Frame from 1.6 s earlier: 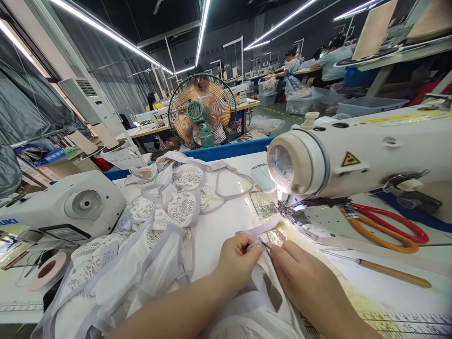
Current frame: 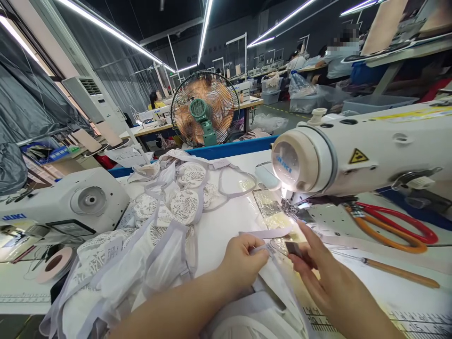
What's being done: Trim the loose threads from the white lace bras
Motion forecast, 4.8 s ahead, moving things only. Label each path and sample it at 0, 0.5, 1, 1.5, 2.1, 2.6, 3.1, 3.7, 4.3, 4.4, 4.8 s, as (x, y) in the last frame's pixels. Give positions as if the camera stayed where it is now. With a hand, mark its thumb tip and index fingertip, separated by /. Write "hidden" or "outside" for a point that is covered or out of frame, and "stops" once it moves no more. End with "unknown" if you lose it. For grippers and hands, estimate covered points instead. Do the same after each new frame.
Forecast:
white lace bra with lilac straps: (258, 311) (256, 310) (259, 315) (261, 316) (263, 316) (268, 305) (266, 316) stops
small metal thread snips: (291, 250) (272, 251) (273, 250) (276, 255) (276, 252) (275, 250) (279, 259) (274, 255) (270, 246) (272, 246) (279, 251)
left hand: (267, 253)/(266, 259) (268, 255)/(264, 261) (261, 254)/(257, 259) (266, 260)/(265, 264) (267, 259)/(269, 266) (269, 254)/(269, 269) (267, 256)/(262, 268) (267, 257)/(263, 269) (268, 256)/(264, 268) (267, 254)/(264, 266) (267, 254)/(270, 259)
right hand: (296, 255)/(286, 232) (280, 261)/(285, 280) (282, 262)/(283, 278) (283, 255)/(274, 258) (278, 258)/(281, 272) (278, 251)/(276, 261) (287, 273)/(284, 267) (278, 265)/(291, 284) (274, 253)/(284, 268) (275, 250)/(283, 265) (282, 255)/(280, 266)

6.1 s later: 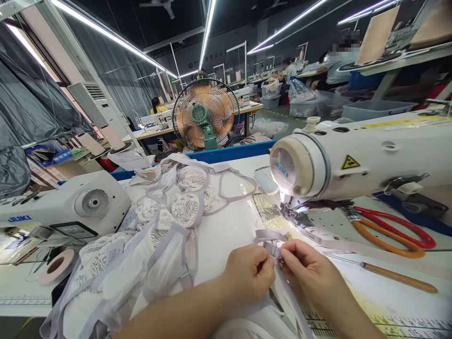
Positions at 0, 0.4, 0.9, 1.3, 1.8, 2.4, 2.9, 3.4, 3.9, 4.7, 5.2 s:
white lace bra with lilac straps: (265, 318) (260, 318) (263, 326) (260, 322) (256, 319) (257, 318) (258, 317) (259, 319) (258, 316) (257, 315) (253, 316)
small metal thread snips: hidden hidden hidden hidden (282, 258) (279, 257) (270, 249) (276, 249) (277, 253) (282, 251) (286, 250)
left hand: (266, 262)/(261, 273) (268, 261)/(264, 268) (266, 262)/(259, 269) (265, 258)/(265, 263) (266, 263)/(267, 264) (272, 264)/(272, 267) (265, 256)/(269, 262) (261, 250)/(265, 256) (265, 259)/(269, 262) (266, 259)/(264, 260) (266, 258)/(268, 259)
right hand: (279, 248)/(281, 259) (274, 255)/(278, 269) (270, 247)/(282, 265) (280, 252)/(288, 271) (287, 266)/(280, 255) (284, 269)/(286, 276) (286, 263)/(284, 275) (292, 256)/(288, 266) (280, 252)/(275, 257) (275, 251)/(272, 258) (286, 256)/(280, 247)

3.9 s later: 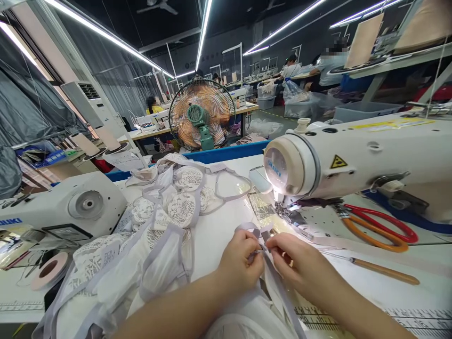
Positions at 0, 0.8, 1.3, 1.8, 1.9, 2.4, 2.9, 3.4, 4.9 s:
small metal thread snips: (271, 250) (277, 249) (280, 248) (268, 254) (268, 255) (261, 250) (267, 252) (266, 248) (274, 251)
right hand: (274, 250)/(269, 255) (269, 249)/(267, 256) (280, 253)/(274, 245) (273, 260)/(278, 273) (272, 258)/(280, 275) (269, 257)/(274, 273) (275, 257)/(280, 274) (274, 256)/(284, 273) (272, 255)/(265, 252)

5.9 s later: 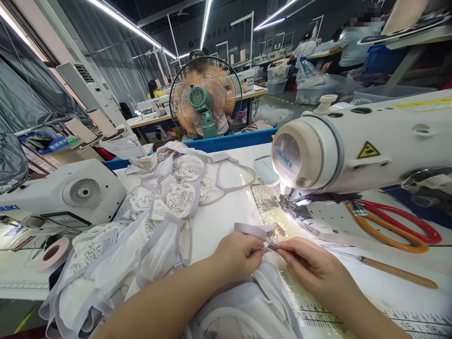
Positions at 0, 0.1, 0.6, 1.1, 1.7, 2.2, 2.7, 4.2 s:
left hand: (259, 253)/(265, 250) (259, 253)/(264, 251) (258, 254)/(263, 254) (262, 258)/(271, 260) (259, 254)/(267, 259) (258, 250)/(261, 250) (258, 242)/(258, 245) (262, 254)/(266, 247)
right hand: (283, 253)/(277, 252) (284, 253)/(278, 252) (282, 252)/(275, 255) (283, 250)/(273, 255) (280, 250)/(274, 256) (280, 253)/(281, 266) (281, 247)/(278, 253) (277, 252)/(277, 264)

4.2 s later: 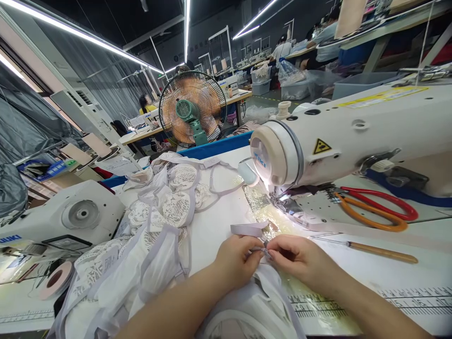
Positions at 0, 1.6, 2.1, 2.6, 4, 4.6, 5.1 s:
white lace bra with lilac straps: (249, 307) (246, 309) (247, 309) (248, 305) (239, 296) stops
left hand: (258, 253)/(261, 246) (254, 250)/(255, 250) (253, 249)/(255, 248) (253, 253)/(258, 243) (248, 236)/(247, 239) (247, 237)/(248, 244) (246, 236)/(249, 242)
right hand: (269, 249)/(271, 261) (320, 254)/(326, 268) unknown

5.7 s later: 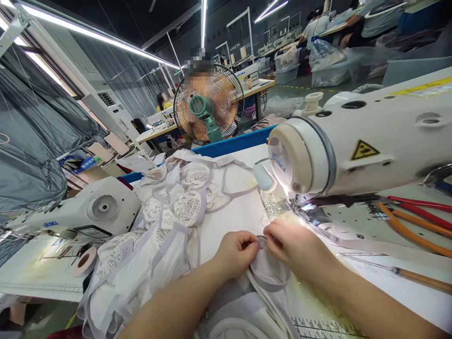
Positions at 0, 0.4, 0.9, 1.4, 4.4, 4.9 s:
white lace bra with lilac straps: (249, 309) (247, 310) (246, 311) (247, 309) outside (246, 330)
left hand: (260, 246)/(263, 253) (259, 245)/(258, 253) (256, 246)/(255, 253) (254, 244)/(253, 252) (148, 322)/(156, 312) (191, 280)/(194, 283)

